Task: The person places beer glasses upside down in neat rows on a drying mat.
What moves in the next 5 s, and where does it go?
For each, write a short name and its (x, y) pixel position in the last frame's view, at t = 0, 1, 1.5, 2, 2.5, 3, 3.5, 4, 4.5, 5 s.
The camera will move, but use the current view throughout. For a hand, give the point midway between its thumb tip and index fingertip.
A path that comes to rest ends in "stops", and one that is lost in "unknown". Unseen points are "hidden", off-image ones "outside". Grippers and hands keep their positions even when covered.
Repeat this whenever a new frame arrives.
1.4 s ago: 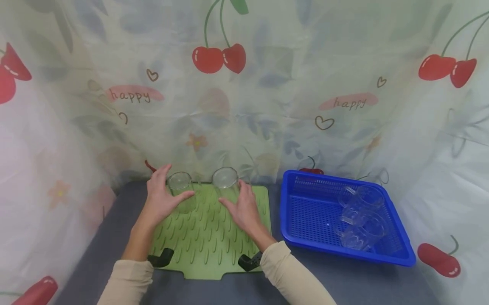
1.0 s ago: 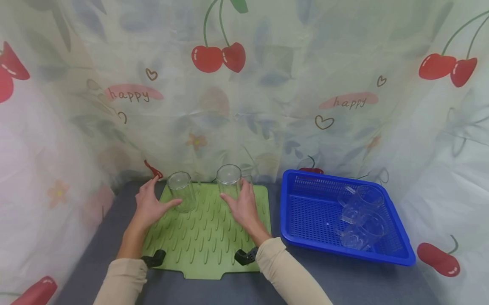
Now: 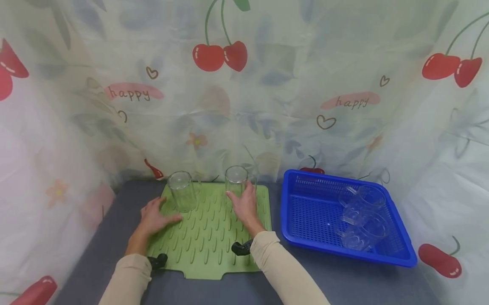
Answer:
right hand: (238, 183) (240, 187) (240, 187) (239, 186) (240, 183) (240, 178) (248, 174) (271, 170) unknown

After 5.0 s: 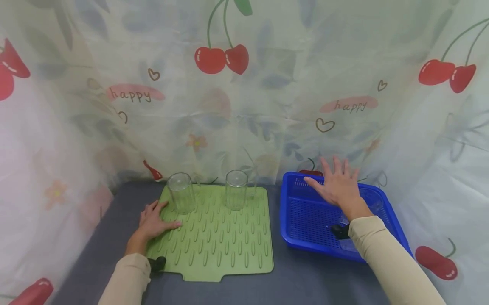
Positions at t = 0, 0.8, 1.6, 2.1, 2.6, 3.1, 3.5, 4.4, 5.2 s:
clear glass beer mug: (362, 208) (362, 208) (359, 208) (358, 207) (348, 201) (337, 190) (329, 184) (304, 172) (272, 178)
right hand: (312, 167) (339, 176) (349, 195) (349, 197) (337, 190) (328, 182) (323, 176) (304, 166) (278, 172)

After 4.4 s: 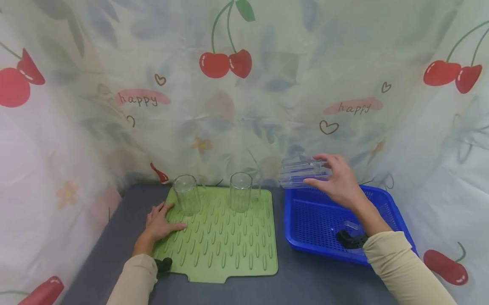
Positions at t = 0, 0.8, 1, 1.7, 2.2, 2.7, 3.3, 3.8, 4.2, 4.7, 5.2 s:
clear glass beer mug: (305, 174) (274, 179) (268, 182) (244, 192) (229, 201) (217, 211) (209, 218) (206, 221) (205, 222) (203, 223) (199, 224)
right hand: (307, 168) (281, 174) (276, 176) (254, 186) (240, 194) (229, 204) (220, 209) (216, 211) (215, 212) (214, 213) (211, 214)

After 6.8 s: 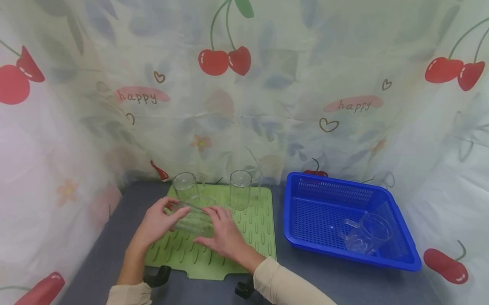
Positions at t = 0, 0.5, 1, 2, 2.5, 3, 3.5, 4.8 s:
clear glass beer mug: (194, 219) (194, 220) (196, 221) (189, 224) (183, 224) stops
left hand: (187, 203) (189, 201) (167, 191) (174, 207) stops
right hand: (200, 221) (200, 219) (201, 221) (193, 225) (186, 225) (185, 226) (185, 226) (212, 206)

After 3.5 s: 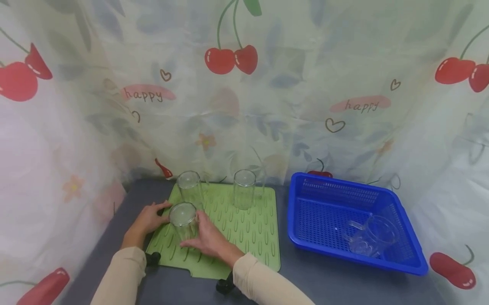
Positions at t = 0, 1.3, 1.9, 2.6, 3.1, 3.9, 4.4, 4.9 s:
right hand: (188, 225) (216, 206) (238, 193) (265, 182) (279, 182) (327, 192) (336, 202) (343, 208)

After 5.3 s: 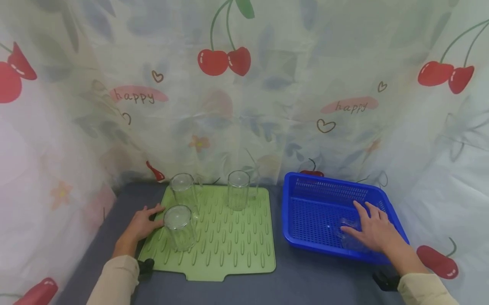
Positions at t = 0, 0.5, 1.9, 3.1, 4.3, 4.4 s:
clear glass beer mug: (361, 236) (364, 234) (337, 197) (299, 198) (268, 207) (266, 207)
left hand: (169, 212) (169, 211) (169, 212) (169, 212) (162, 187) (163, 183)
right hand: (345, 212) (350, 220) (337, 190) (300, 191) (270, 199) (269, 200)

